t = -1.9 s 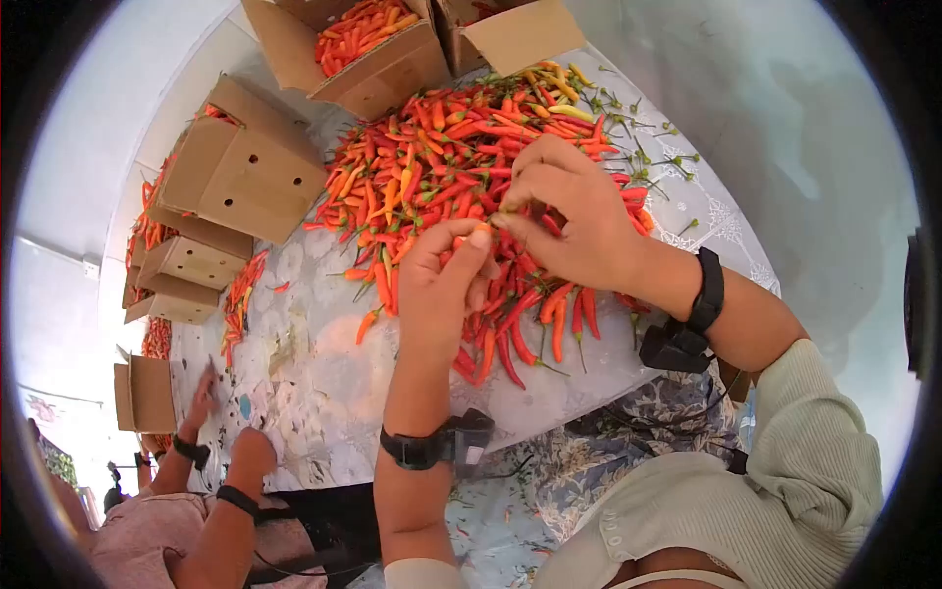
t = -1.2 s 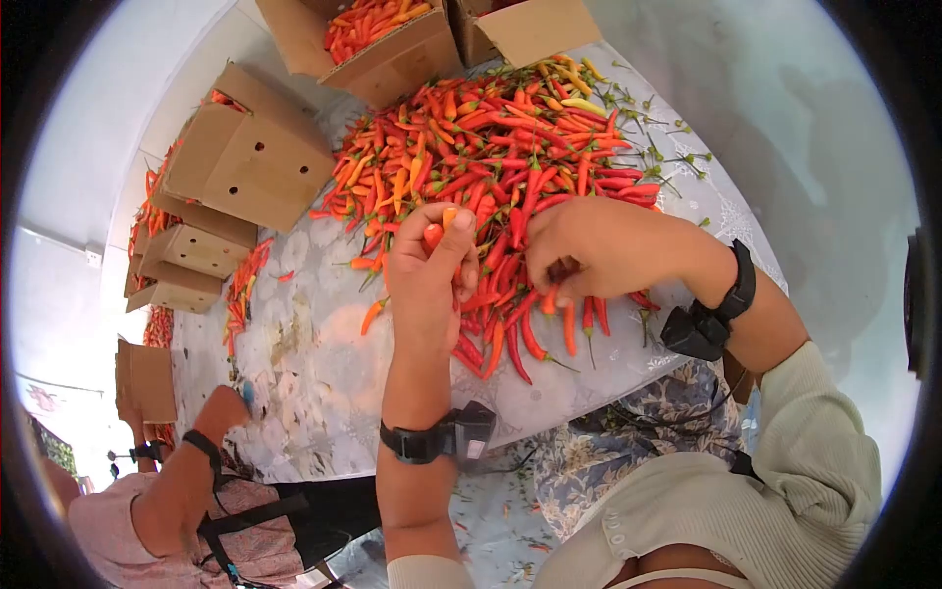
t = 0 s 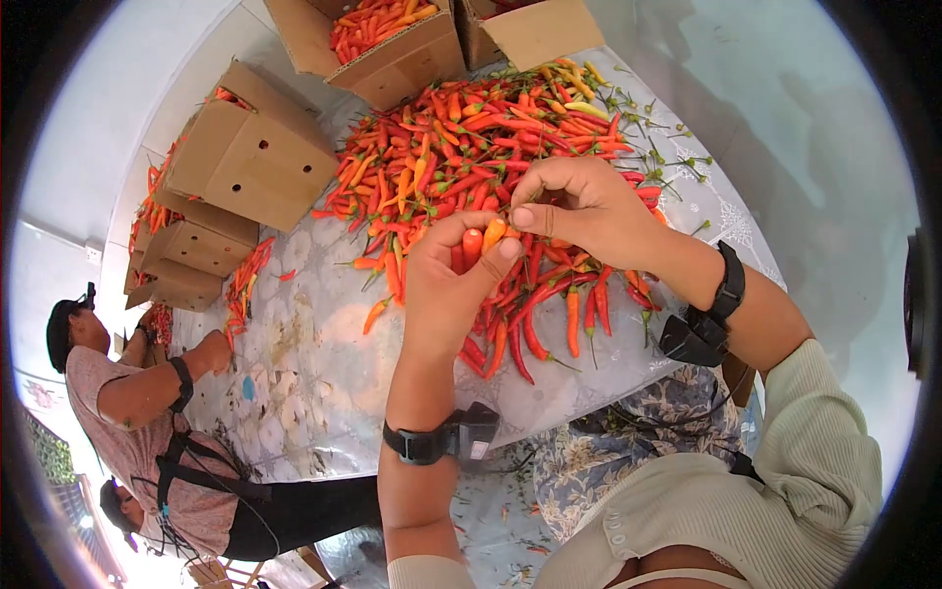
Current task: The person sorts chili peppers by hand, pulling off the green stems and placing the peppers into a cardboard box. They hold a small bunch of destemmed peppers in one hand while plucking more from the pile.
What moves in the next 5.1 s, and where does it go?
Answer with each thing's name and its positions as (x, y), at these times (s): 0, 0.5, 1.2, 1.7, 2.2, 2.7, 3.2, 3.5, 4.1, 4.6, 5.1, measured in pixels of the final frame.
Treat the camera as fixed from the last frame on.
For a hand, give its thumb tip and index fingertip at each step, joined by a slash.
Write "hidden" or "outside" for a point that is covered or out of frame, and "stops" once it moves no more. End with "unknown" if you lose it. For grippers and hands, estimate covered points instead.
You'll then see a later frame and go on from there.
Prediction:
bunch of destemmed orange chili peppers: (483, 240) (486, 240) (433, 236) (451, 239) (467, 250) (463, 252) (462, 245) (466, 253) (419, 230) (399, 233) (394, 239)
long orange chili pepper: (573, 321) (573, 321) (575, 325) (493, 278) (508, 244) (509, 246) (506, 236) (514, 248) hidden hidden hidden
left hand: (513, 241)/(501, 221) (510, 241)/(501, 221) (468, 218)/(464, 217) (484, 223)/(482, 224) (511, 247)/(505, 231) (510, 248)/(508, 233) (502, 232)/(502, 221) (505, 244)/(508, 230) (439, 208)/(442, 200) (426, 213)/(428, 214) (425, 215)/(422, 218)
right hand: (514, 217)/(519, 219) (515, 195)/(523, 216) (587, 301)/(577, 289) (535, 264)/(534, 248) (531, 242)/(531, 223) (532, 238)/(530, 225) (525, 233)/(538, 222) (522, 231)/(531, 230) (570, 168)/(565, 132) (598, 288)/(612, 180) (564, 232)/(574, 177)

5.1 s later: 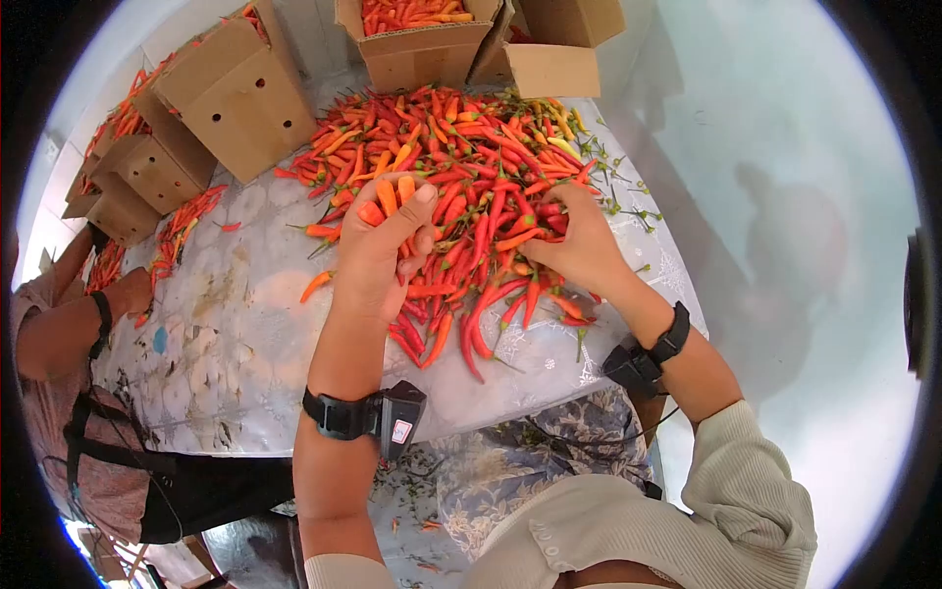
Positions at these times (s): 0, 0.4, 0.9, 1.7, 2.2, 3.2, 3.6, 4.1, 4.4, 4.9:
bunch of destemmed orange chili peppers: (387, 200) (370, 195) (361, 196) (374, 195) (377, 196) (376, 195) (378, 195) (415, 208) (444, 227) (452, 235)
yellow-orange chili pepper: hidden hidden hidden (485, 231) (497, 223) (658, 386) hidden hidden hidden hidden
orange chili pepper: (567, 306) (567, 306) (567, 306) (567, 306) (567, 306) (567, 306) (564, 303) (468, 226) (469, 229) (480, 241)
left hand: (425, 186)/(419, 189) (404, 177)/(396, 183) (382, 172)/(385, 182) (405, 173)/(401, 181) (407, 180)/(407, 183) (404, 178)/(401, 182) (408, 178)/(405, 184) (462, 200)/(449, 201) (490, 230)/(475, 216) (494, 240)/(486, 225)
right hand: (527, 243)/(547, 199) (449, 190)/(468, 138) (546, 152)/(541, 134) (512, 218)/(497, 210) (518, 196)/(503, 203) (729, 313)/(733, 306) (595, 325)/(606, 317) (512, 217)/(513, 202) (498, 220)/(504, 210) (499, 226)/(505, 225)

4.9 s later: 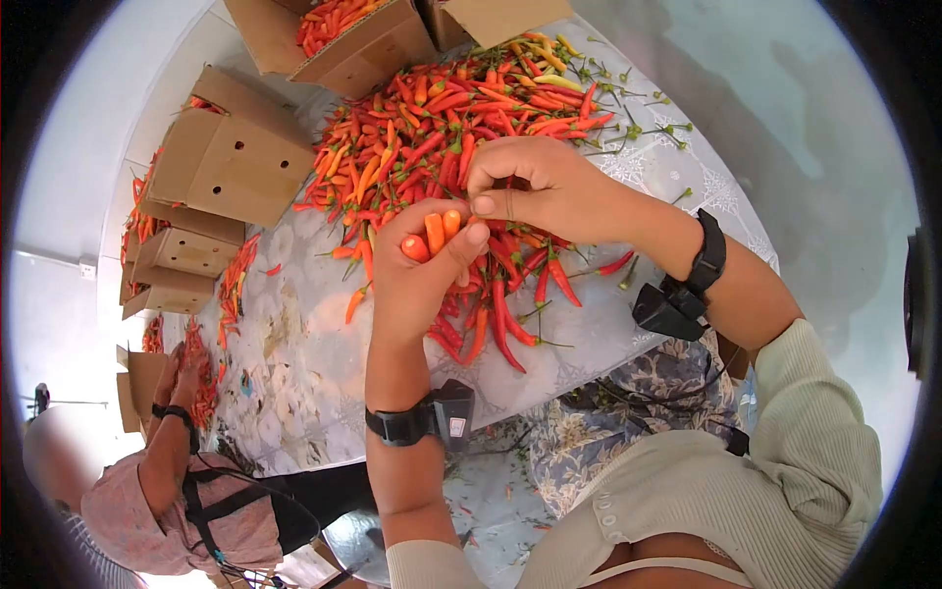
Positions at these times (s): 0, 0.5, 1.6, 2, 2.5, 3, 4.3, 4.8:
bunch of destemmed orange chili peppers: (434, 236) (436, 246) (364, 224) (373, 223) (426, 233) (427, 241) (361, 228) (418, 230)
orange chili pepper: (475, 225) (482, 243) hidden hidden hidden hidden hidden hidden
red-orange chili pepper: (562, 283) (562, 283) (558, 290) (501, 266) (469, 227) (475, 233) hidden hidden
red-orange chili pepper: hidden hidden hidden hidden hidden hidden (497, 264) (462, 225)
left hand: (478, 227)/(469, 211) (482, 247)/(478, 234) (389, 199)/(393, 199) (401, 195)/(410, 201) (475, 229)/(461, 209) (475, 240)/(464, 211) (389, 201)/(392, 197) (457, 220)/(451, 197)
right hand: (476, 211)/(488, 204) (479, 216)/(496, 232) (567, 267)/(555, 255) (522, 248)/(513, 232) (479, 210)/(479, 201) (472, 205)/(492, 220) (494, 238)/(484, 225) (475, 208)/(472, 200)

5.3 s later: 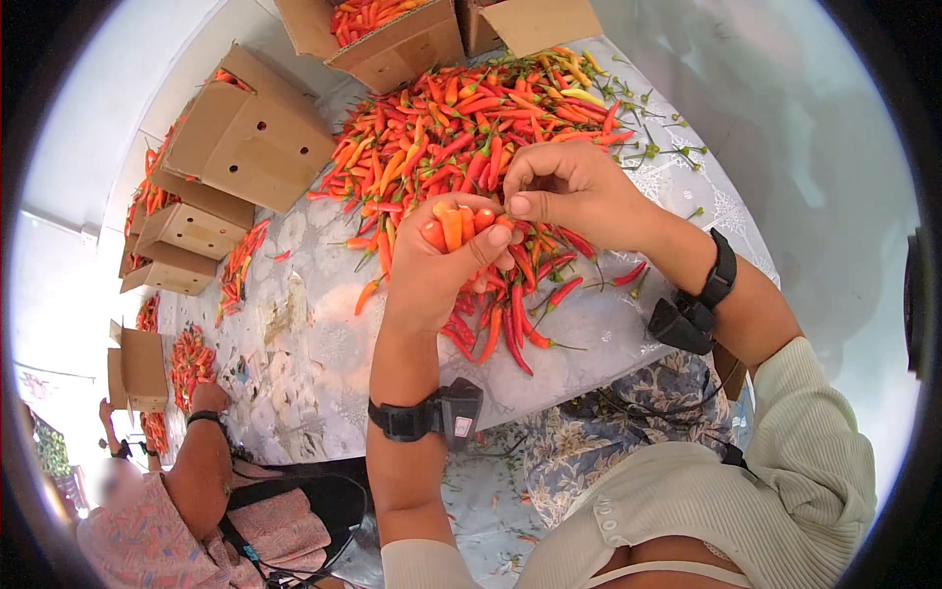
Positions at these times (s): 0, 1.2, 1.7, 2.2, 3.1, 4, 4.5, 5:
bunch of destemmed orange chili peppers: (455, 227) (413, 213) (404, 209) (448, 220) (459, 227) (461, 226) (432, 214) (402, 207)
light orange chili pepper: hidden (580, 235) (547, 204) (497, 213) (505, 223) (502, 224) (473, 202) (427, 188)
left hand: (500, 227)/(490, 204) (463, 211)/(439, 190) (440, 193)/(440, 187) (490, 220)/(483, 201) (500, 231)/(489, 207) (507, 235)/(489, 209) (476, 212)/(457, 190) (434, 198)/(430, 189)
right hand: (510, 208)/(515, 208) (619, 255)/(606, 229) (565, 198)/(556, 182) (511, 213)/(509, 201) (510, 196)/(516, 211) (504, 206)/(513, 214) (540, 164)/(532, 159) (554, 230)/(542, 221)

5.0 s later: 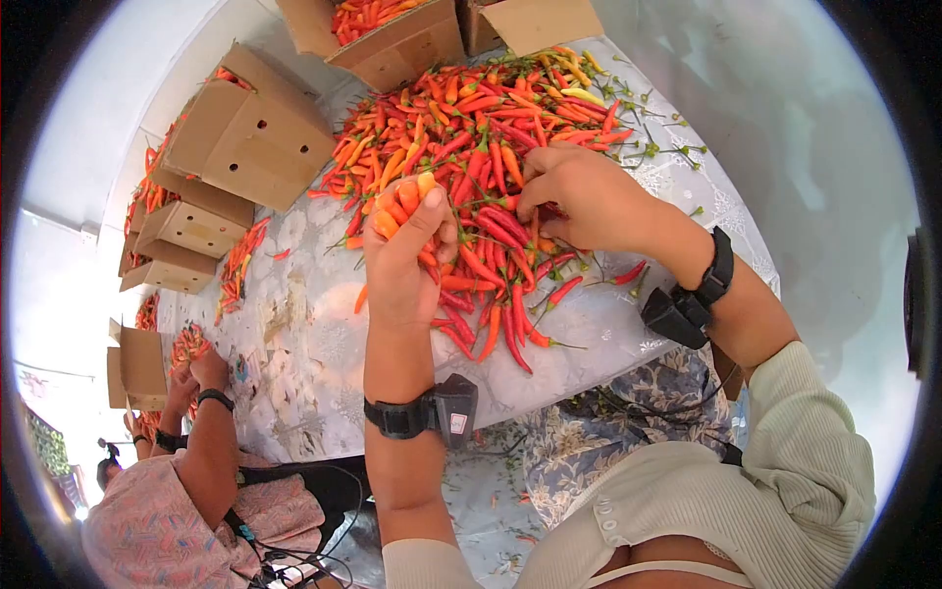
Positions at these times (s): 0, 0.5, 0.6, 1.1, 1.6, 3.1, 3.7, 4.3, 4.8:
bunch of destemmed orange chili peppers: (402, 205) (404, 205) (403, 204) (399, 206) (385, 206) (440, 211) (421, 209) (431, 212) (427, 212)
light orange chili pepper: (427, 186) (427, 186) (428, 185) (421, 187) (405, 184) hidden hidden hidden hidden
slender orange chili pepper: hidden hidden hidden (503, 182) (518, 133) (504, 189) (487, 182) (490, 195) (806, 172)
left hand: (434, 195)/(430, 187) (442, 194)/(432, 187) (443, 195)/(431, 186) (435, 194)/(421, 186) (425, 189)/(413, 183) (487, 209)/(466, 189) (469, 202)/(451, 190) (479, 210)/(457, 191) (469, 205)/(457, 187)
right hand: (554, 228)/(541, 219) (558, 257)/(549, 239) (558, 266)/(547, 247) (521, 175)/(510, 170) (529, 168)/(537, 151) (522, 167)/(543, 167) (553, 124)/(566, 119) (510, 179)/(511, 172) (826, 166)/(823, 166)

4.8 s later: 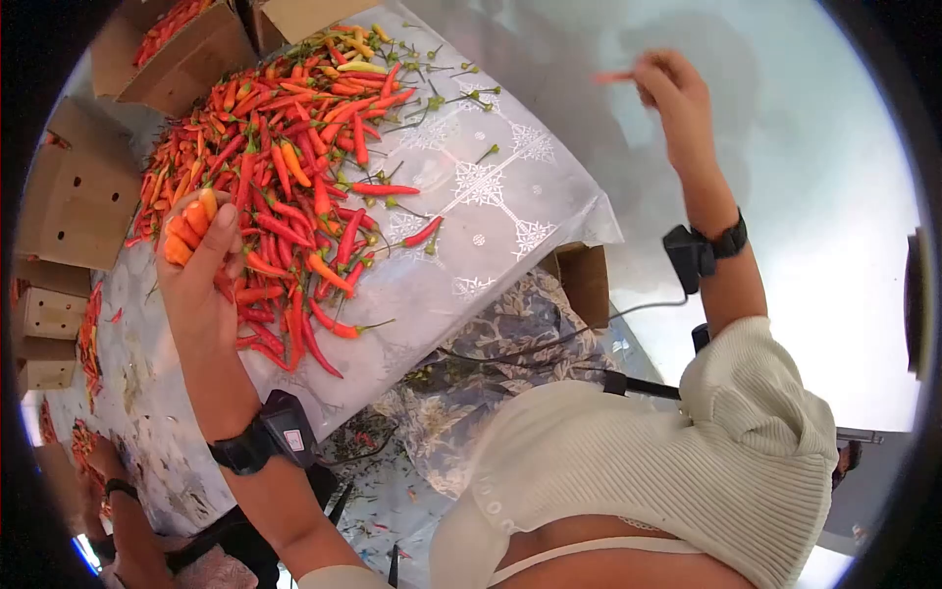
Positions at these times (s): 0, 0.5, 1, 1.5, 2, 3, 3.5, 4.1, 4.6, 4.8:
bunch of destemmed orange chili peppers: (190, 228) (172, 229) (146, 241) (175, 227) (214, 222) (232, 227) (232, 235) (207, 228) stops
slender orange chili pepper: (612, 77) (589, 262) hidden hidden hidden hidden hidden hidden hidden hidden
red chili pepper: hidden hidden hidden (311, 207) (250, 194) (267, 205) (271, 217) (239, 209) (250, 202) (251, 203)
left hand: (223, 207)/(215, 193) (200, 203)/(198, 195) (164, 212)/(168, 201) (199, 202)/(196, 196) (243, 202)/(237, 187) (274, 216)/(255, 190) (275, 231)/(258, 202) (254, 213)/(222, 190) (254, 207)/(230, 195) (252, 208)/(228, 195)
right hand: (641, 69)/(637, 71) (655, 181)/(660, 174) (291, 143)/(283, 128) (326, 212)/(306, 210) (259, 179)/(260, 170) (262, 177)/(270, 189) (261, 177)/(276, 192) (253, 196)/(263, 196) (271, 194)/(270, 184) (276, 199)/(276, 187)

